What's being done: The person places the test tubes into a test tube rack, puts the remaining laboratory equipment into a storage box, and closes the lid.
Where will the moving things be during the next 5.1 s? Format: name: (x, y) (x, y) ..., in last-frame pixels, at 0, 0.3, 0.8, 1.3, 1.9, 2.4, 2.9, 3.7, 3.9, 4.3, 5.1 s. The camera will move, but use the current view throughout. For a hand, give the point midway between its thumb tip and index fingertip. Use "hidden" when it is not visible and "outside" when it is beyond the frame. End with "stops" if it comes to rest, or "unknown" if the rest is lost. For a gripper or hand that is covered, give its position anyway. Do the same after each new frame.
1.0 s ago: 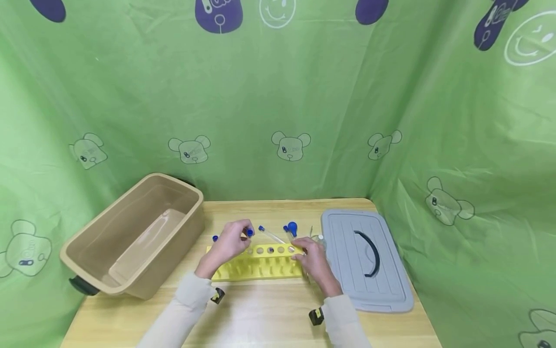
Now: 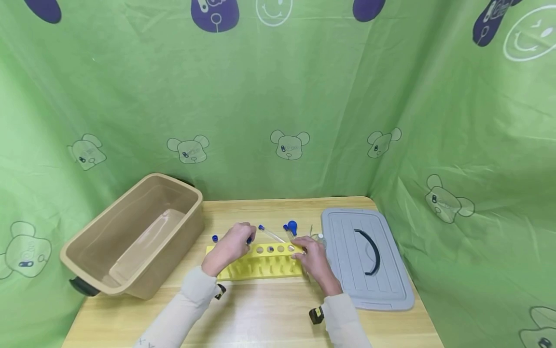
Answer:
yellow test tube rack: (256, 261) (256, 261) (254, 262) (254, 261) (251, 263) (247, 265) stops
clear test tube with blue cap: hidden hidden hidden hidden hidden hidden hidden hidden hidden (263, 237) (266, 219)
left hand: (263, 243) (262, 238) (221, 246) (229, 248) (228, 252) (222, 254) (219, 255) (218, 255) (218, 255) (218, 254) (220, 250)
right hand: (305, 246) (305, 246) (305, 247) (305, 247) (303, 251) (289, 231) (277, 240) (279, 242) (279, 243) (273, 239) (288, 223)

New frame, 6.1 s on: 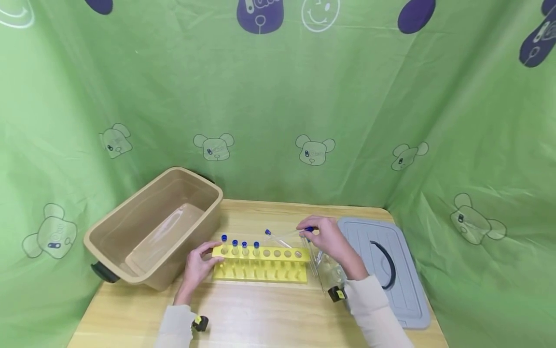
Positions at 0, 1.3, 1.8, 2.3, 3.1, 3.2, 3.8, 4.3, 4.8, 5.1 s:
clear test tube with blue cap: (294, 233) (270, 243) (267, 250) stops
clear test tube with blue cap: (281, 241) (281, 241) (281, 241) (281, 241) (281, 241) (281, 241) (281, 241) (277, 239) (276, 234) (275, 223)
right hand: (311, 230) (282, 232) (278, 239) (277, 241) (287, 222) (285, 219) (283, 225) (283, 234) (283, 229) (284, 215)

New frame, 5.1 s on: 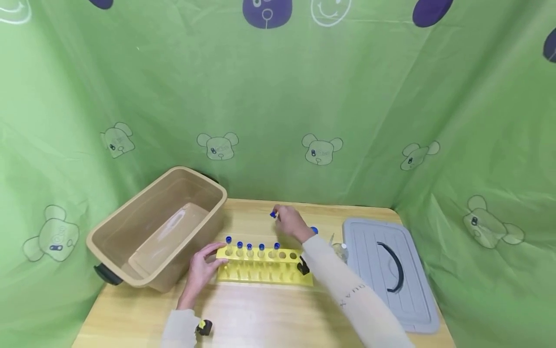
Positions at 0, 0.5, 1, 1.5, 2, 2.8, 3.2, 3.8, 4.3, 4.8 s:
clear test tube with blue cap: (281, 224) (289, 217) (296, 226) (291, 238) (287, 247) (285, 252) stops
right hand: (289, 216) (296, 207) (306, 215) (304, 228) (301, 237) (299, 245) (298, 248) (299, 249) (299, 247) (311, 240)

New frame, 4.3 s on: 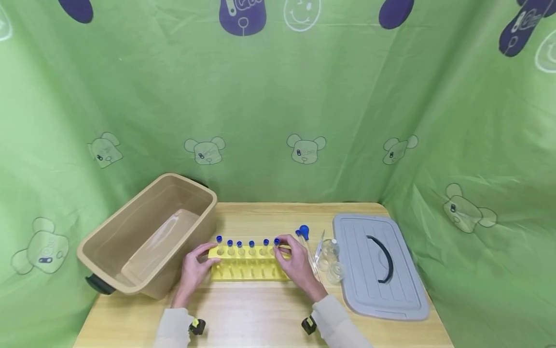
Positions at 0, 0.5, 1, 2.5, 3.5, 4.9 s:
clear test tube with blue cap: (303, 244) (303, 244) (303, 244) (300, 242) (300, 238) (301, 218)
right hand: (289, 244) (299, 236) (311, 229) (311, 236) (309, 229) (312, 209)

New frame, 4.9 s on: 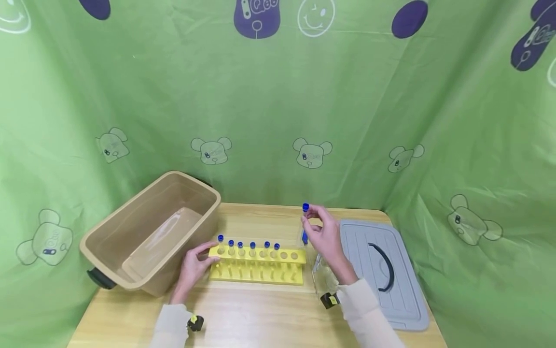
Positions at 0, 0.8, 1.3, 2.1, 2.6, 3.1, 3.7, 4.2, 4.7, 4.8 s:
clear test tube with blue cap: (305, 221) (290, 240) (287, 249) (285, 254) stops
right hand: (316, 214) (305, 231) (302, 241) (300, 247) (300, 248) (302, 248) (307, 254) (309, 255) (317, 257) (322, 258)

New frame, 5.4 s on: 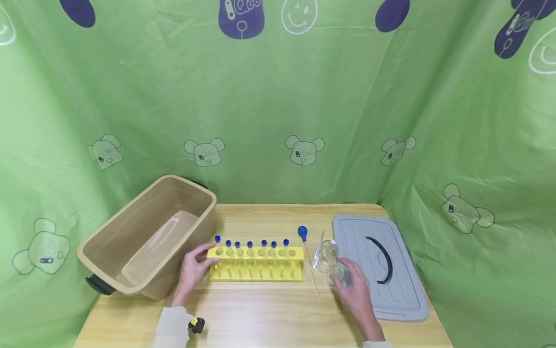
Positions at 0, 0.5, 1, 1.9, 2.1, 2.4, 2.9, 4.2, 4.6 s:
yellow test tube rack: (255, 264) (256, 264) (256, 263) (260, 258) (262, 253) (264, 246) (267, 237) (269, 218) (270, 216)
clear test tube with blue cap: (251, 254) (251, 254) (251, 254) (251, 254) (257, 243) (260, 236) (263, 228) (266, 206) (266, 206)
clear test tube with blue cap: (261, 253) (261, 253) (261, 253) (261, 253) (268, 242) (271, 236) (273, 227) (275, 206) (275, 206)
clear test tube with blue cap: (271, 254) (271, 254) (271, 254) (271, 254) (277, 244) (280, 237) (282, 228) (283, 207) (283, 207)
clear test tube with blue cap: (282, 253) (282, 253) (282, 253) (282, 253) (287, 243) (289, 237) (292, 228) (291, 207) (291, 207)
left hand: (231, 251) (231, 251) (231, 251) (237, 246) (239, 241) (242, 234) (246, 225) (251, 208) (251, 207)

